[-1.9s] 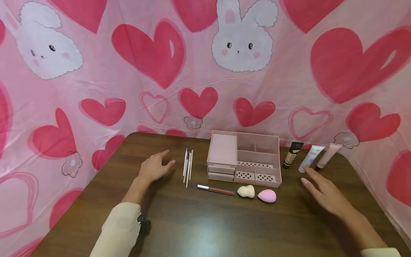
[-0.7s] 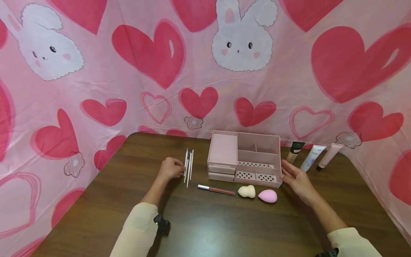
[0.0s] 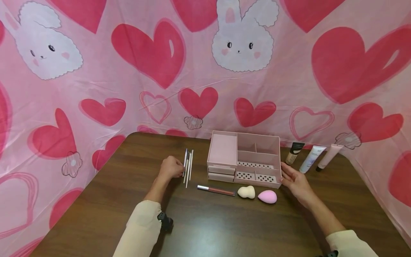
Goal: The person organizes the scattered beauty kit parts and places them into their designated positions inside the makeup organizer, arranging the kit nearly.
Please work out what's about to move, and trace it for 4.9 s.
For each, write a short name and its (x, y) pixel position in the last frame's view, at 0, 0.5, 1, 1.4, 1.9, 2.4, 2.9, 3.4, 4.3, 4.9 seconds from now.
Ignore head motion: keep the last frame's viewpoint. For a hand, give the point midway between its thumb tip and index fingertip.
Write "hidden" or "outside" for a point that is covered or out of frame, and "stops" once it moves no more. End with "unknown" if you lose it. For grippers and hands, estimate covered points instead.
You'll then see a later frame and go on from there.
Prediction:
white-lavender makeup brush: (186, 162) (185, 163) (185, 162) (184, 162) (185, 159) (193, 151) (198, 147) (206, 143) (226, 142) (232, 145)
left hand: (183, 171) (183, 171) (183, 171) (183, 171) (184, 166) (192, 159) (198, 155) (206, 151) (227, 150) (232, 153)

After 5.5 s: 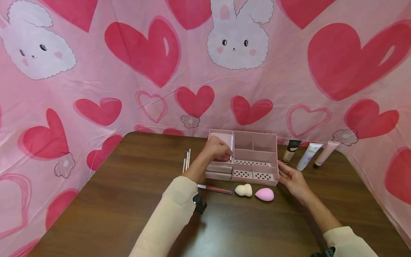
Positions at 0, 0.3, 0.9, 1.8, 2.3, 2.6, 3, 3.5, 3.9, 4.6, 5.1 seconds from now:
left hand: (233, 155) (234, 155) (234, 155) (228, 151) (221, 144) (212, 142) (199, 143) (188, 148) (183, 155) (182, 167) (182, 170)

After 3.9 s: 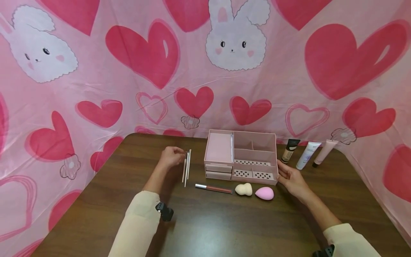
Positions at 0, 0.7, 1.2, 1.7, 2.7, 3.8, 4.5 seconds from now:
pink makeup brush with dark tip: (185, 167) (185, 167) (184, 167) (183, 167) (181, 164) (187, 156) (193, 152)
left hand: (183, 155) (183, 167) (183, 170) (183, 170) (183, 167) (188, 159) (193, 155)

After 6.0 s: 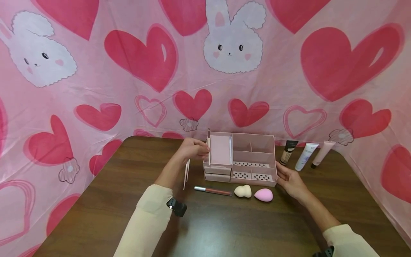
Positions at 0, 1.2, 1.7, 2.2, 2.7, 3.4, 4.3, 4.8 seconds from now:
pink makeup brush with dark tip: (209, 147) (223, 147) (227, 147) (228, 149) stops
left hand: (210, 150) (225, 150) (228, 150) (229, 152) (230, 154) (229, 155) (218, 150) (204, 148)

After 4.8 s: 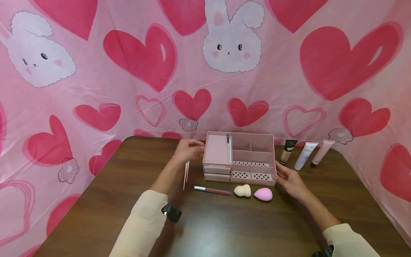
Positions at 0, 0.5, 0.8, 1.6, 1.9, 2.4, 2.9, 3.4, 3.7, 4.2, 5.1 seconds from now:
long pale pink makeup brush with light tip: (186, 173) (186, 173) (186, 173) (186, 173) (185, 173) (184, 174) (183, 173) (183, 171) (183, 169) (185, 167) (190, 160)
left hand: (204, 148) (188, 155) (184, 161) (184, 170) (184, 170) (185, 171) (185, 171) (184, 169) (185, 167) (185, 164) (191, 155)

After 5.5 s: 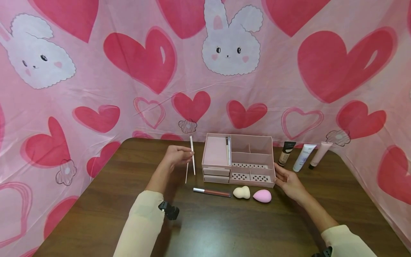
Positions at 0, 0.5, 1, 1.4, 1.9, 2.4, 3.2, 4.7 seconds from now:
long pale pink makeup brush with light tip: (193, 155) (197, 150) (204, 147) (211, 145) (215, 144) (221, 146) (224, 150) (225, 151)
left hand: (192, 153) (197, 147) (203, 143) (211, 141) (216, 141) (221, 145) (223, 150) (222, 150)

